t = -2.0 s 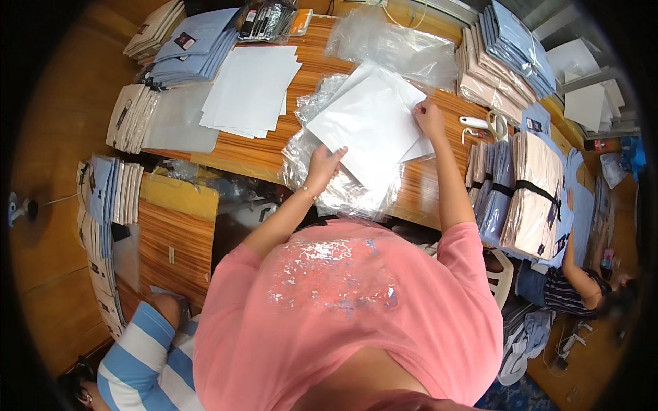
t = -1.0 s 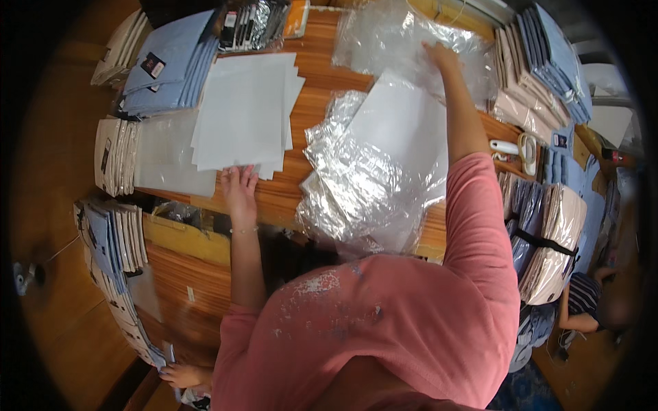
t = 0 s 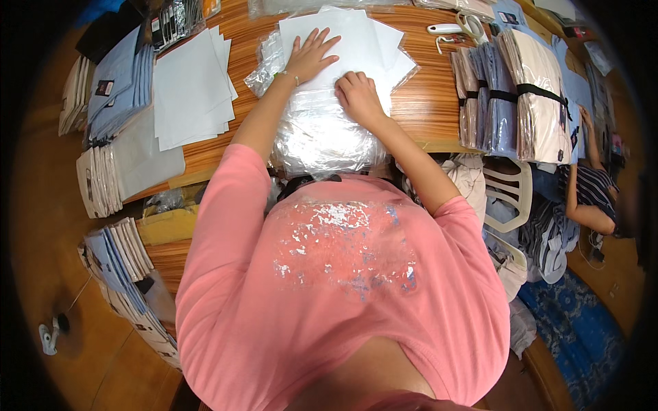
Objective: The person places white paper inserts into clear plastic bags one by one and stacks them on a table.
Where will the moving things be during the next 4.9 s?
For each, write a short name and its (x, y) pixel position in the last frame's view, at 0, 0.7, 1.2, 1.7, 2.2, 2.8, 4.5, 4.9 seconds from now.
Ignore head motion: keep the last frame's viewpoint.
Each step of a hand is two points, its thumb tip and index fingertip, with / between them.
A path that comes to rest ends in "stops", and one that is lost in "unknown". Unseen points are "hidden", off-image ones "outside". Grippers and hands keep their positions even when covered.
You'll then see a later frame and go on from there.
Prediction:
left hand: (338, 59)/(339, 38) (337, 68)/(330, 32) (292, 139)/(308, 129) (301, 129)/(295, 129) (304, 128)/(290, 131) (327, 111)/(318, 100) (297, 131)/(279, 114) (302, 132)/(279, 115)
right hand: (339, 94)/(338, 86) (356, 144)/(350, 141) (391, 129)/(378, 119) (382, 114)/(383, 114) (388, 113)/(399, 107) (350, 97)/(352, 94) (352, 70)/(346, 49) (303, 115)/(307, 112)

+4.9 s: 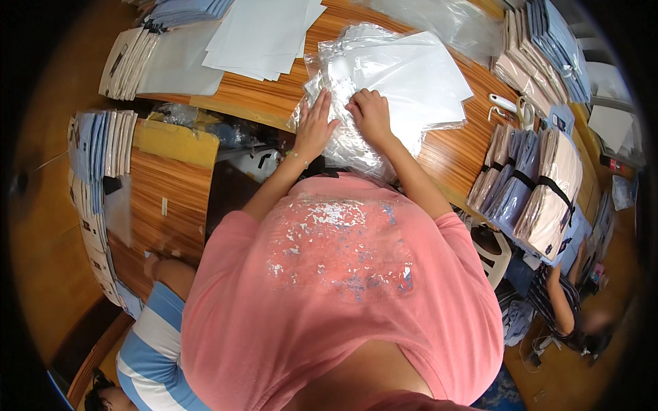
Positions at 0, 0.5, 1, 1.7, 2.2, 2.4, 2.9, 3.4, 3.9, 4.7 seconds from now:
white paper sheet: (401, 82) (402, 85) (408, 84) (403, 89) (326, 43) (285, 39) (261, 30) stops
clear plastic bag: (389, 87) (391, 90) (398, 89) (400, 91) (424, 36) (430, 10) (429, 12) (428, 11) (435, 25) (435, 25)
white paper sheet: hidden hidden hidden hidden hidden (405, 82) (405, 82) (405, 82) (399, 78) (390, 73)
left hand: (339, 120)/(328, 94) (335, 118)/(327, 94) (338, 147)/(350, 129) (349, 102)/(353, 100) (274, 66)/(273, 58) (249, 65)/(248, 61) (252, 74)/(234, 74) (313, 83)/(310, 64) (370, 101)/(380, 85) (390, 84)/(403, 72)
right hand: (349, 105)/(353, 105) (365, 93)/(369, 97) (368, 96)/(371, 98) (431, 99)/(447, 90) (483, 46)/(483, 47) (495, 33)/(496, 31) (438, 16)/(454, 15) (440, 8)/outside (394, 106)/(392, 84) (383, 129)/(383, 124)

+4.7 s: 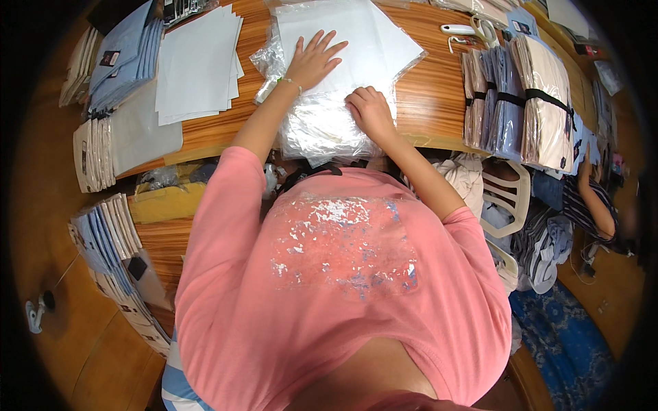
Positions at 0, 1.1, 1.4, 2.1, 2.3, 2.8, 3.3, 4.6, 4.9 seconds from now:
white paper sheet: (334, 49) (339, 48) (337, 55) (344, 55) (344, 57) (343, 53) (344, 81) (195, 75) (198, 72)
clear plastic bag: (335, 70) (341, 72) (340, 80) (346, 80) (346, 81) (347, 77) (343, 85) outside outside
left hand: (339, 60)/(346, 43) (343, 68)/(345, 48) (336, 145)/(339, 136) (321, 139)/(316, 133) (321, 141)/(308, 137) (327, 128)/(328, 127) (311, 120)/(299, 108) (207, 122)/(188, 124) (277, 105)/(274, 89)
right hand: (351, 107)/(349, 101) (365, 147)/(362, 144) (373, 139)/(368, 132) (393, 127)/(395, 123) (393, 126)/(402, 118) (364, 113)/(367, 97) (359, 61)/(362, 53) outside outside

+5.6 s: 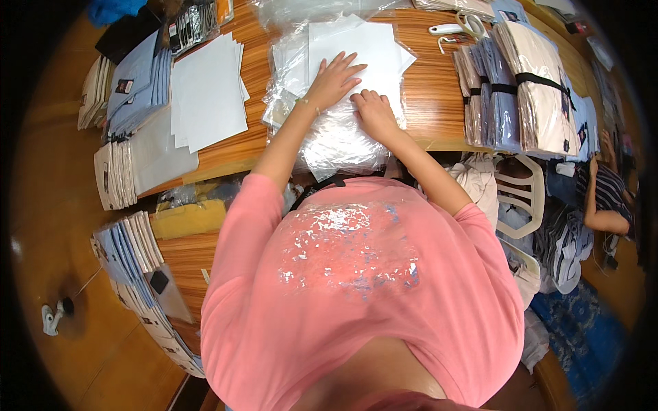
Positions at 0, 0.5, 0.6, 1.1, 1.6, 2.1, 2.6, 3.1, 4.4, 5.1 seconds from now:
white paper sheet: (353, 67) (353, 68) (350, 67) (349, 71) (345, 69) (346, 76) (347, 76) (348, 81) (394, 113) (309, 52)
clear plastic bag: (352, 87) (352, 89) (350, 88) (349, 92) (344, 91) (346, 100) (347, 99) (348, 102) (385, 116) (334, 38)
left hand: (357, 84)/(362, 69) (359, 88)/(363, 68) (358, 86)/(361, 65) (352, 76)/(353, 62) (337, 141)/(344, 132) (298, 156)/(306, 150) (305, 152)/(303, 150) (312, 153)/(299, 150) (347, 130)/(352, 122) (263, 81)/(266, 78)
right hand: (357, 113)/(354, 101) (362, 114)/(358, 112) (364, 126)/(359, 124) (368, 170)/(359, 162) (356, 116)/(354, 109) (393, 161)/(382, 157) (392, 152)/(394, 150) (388, 150)/(398, 149) (413, 78)/(426, 62) (398, 6)/(403, 5)

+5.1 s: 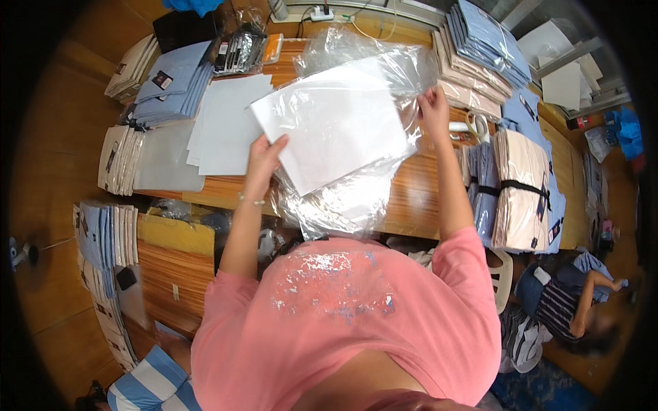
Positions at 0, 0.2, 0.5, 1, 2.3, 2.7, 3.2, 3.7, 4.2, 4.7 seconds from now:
white paper sheet: (331, 123) (270, 124) (235, 146) (234, 134) stops
clear plastic bag: (355, 115) (351, 76) (359, 74) (369, 67) (354, 94) stops
left hand: (286, 139)/(288, 136) (232, 146)/(235, 145) (210, 160)/(187, 158) (330, 84)/(311, 55) (359, 165)/(364, 135) (360, 167)/(365, 136) (348, 221)/(359, 196) (322, 223)/(330, 219) (323, 218)/(317, 214) (311, 203)/(304, 190)
right hand: (418, 97)/(422, 98) (403, 57)/(399, 51) (408, 62)/(405, 56) (383, 94)/(389, 81) (352, 182)/(353, 179) (353, 199)/(351, 197) (351, 229)/(352, 226) (388, 228)/(385, 222) (385, 224)/(387, 217) (379, 208)/(389, 189)

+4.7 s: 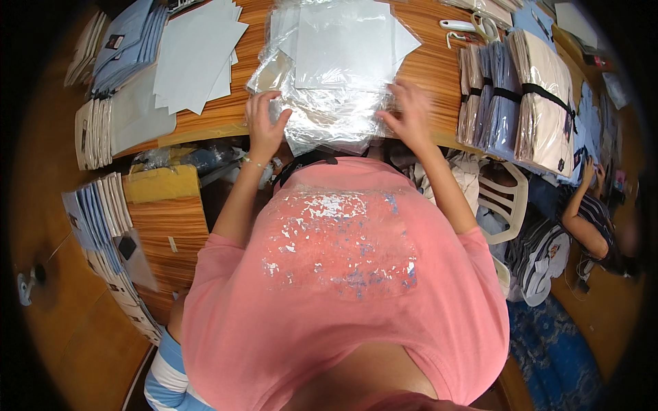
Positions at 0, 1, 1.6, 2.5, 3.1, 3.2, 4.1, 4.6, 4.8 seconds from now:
white paper sheet: (344, 46) (365, 71) (210, 53) (195, 62) stops
clear plastic bag: (341, 69) (358, 73) outside outside outside outside outside outside outside
left hand: (296, 111)/(285, 98) (318, 84)/(314, 79) (177, 88)/(174, 85) (354, 14)/outside outside outside outside outside outside
right hand: (377, 110)/(388, 88) (404, 48)/(415, 45) outside outside outside outside outside outside outside

